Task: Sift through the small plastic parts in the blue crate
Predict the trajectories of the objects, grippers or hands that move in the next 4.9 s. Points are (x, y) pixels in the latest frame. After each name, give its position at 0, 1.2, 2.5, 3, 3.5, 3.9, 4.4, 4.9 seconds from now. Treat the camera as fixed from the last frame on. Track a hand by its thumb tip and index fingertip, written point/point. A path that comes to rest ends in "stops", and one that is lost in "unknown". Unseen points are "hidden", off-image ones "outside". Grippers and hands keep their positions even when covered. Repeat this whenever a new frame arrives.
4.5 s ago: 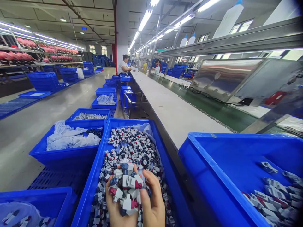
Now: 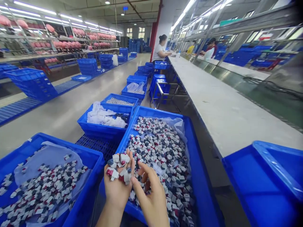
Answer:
handful of small grey, red and navy plastic parts: (119, 168) (131, 177) (143, 189) (136, 188) (83, 172) hidden hidden hidden
left hand: (114, 161)/(122, 154) (126, 165)/(138, 155) (138, 170)/(146, 166) (131, 165)/(141, 164) (86, 166)/(90, 159) unknown
right hand: (132, 179)/(134, 165) (154, 187)/(149, 176) (167, 177)/(158, 168) (176, 177)/(167, 170) (180, 167)/(177, 166) (133, 184)/(138, 161) (125, 167)/(127, 154) (126, 166)/(128, 155)

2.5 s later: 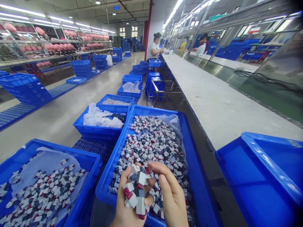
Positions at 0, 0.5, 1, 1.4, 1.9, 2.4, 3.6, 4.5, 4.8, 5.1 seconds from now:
handful of small grey, red and navy plastic parts: (136, 188) (128, 188) (77, 176) hidden hidden hidden hidden hidden hidden hidden
handful of small grey, red and navy plastic parts: hidden hidden hidden hidden hidden hidden (143, 171) (142, 184) (147, 185) (146, 184)
left hand: (132, 169)/(140, 165) (124, 165)/(133, 163) (80, 170)/(84, 162) unknown
right hand: (159, 175)/(151, 166) (169, 173)/(160, 167) (175, 163)/(172, 162) (131, 183)/(134, 160) (122, 168)/(124, 154) (124, 167)/(125, 155) (142, 192)/(152, 172) (151, 208)/(152, 188) (162, 212)/(170, 178) (163, 195)/(170, 174)

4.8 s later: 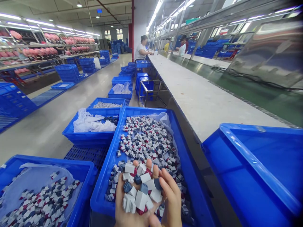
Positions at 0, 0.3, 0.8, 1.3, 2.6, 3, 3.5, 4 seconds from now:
left hand: (146, 182)/(151, 177) (135, 174)/(144, 163) (125, 174)/(134, 158) (125, 178)/(135, 163) (127, 177)/(137, 168) (127, 178)/(134, 165) (127, 176)/(135, 167) (132, 176)/(142, 170)
right hand: (153, 213)/(160, 177) (155, 195)/(160, 172) (149, 211)/(158, 173) (140, 212)/(145, 177) (144, 171)/(146, 176) (153, 161)/(148, 163) (143, 190)/(144, 169) (145, 191)/(139, 186)

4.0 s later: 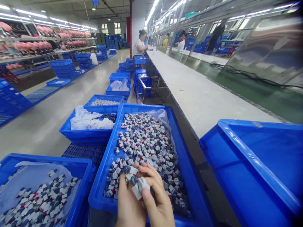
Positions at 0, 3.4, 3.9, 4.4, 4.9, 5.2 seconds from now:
handful of small grey, red and navy plastic parts: hidden hidden hidden (134, 165) (123, 168) (121, 171)
left hand: (130, 172)/(140, 166) (120, 174)/(122, 169) (117, 166)/(121, 165) (121, 163)/(133, 160) (116, 158)/(121, 154) (111, 158)/(118, 148)
right hand: (143, 187)/(137, 182) (124, 184)/(125, 168) (134, 176)/(131, 167) unknown

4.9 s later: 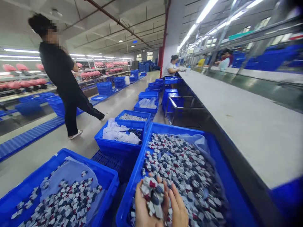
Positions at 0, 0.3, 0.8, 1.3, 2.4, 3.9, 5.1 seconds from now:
handful of small grey, red and navy plastic parts: (153, 195) (156, 198) (161, 210) (158, 208) (164, 213) (167, 217) (186, 226)
left hand: (146, 180)/(151, 177) (145, 179)/(153, 170) (149, 185)/(164, 176) (149, 184)/(154, 183) (154, 189)/(166, 188) (158, 200)/(169, 196) outside/(176, 198)

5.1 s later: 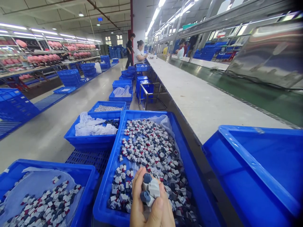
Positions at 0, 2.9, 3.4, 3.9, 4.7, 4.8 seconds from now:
handful of small grey, red and navy plastic parts: hidden (145, 158) (144, 161) (154, 163) (143, 184) (141, 186)
right hand: (160, 185)/(149, 178) (138, 159)/(140, 149) (138, 158)/(140, 154) (154, 154)/(154, 152) (170, 176)/(159, 165) (164, 175)/(157, 166)

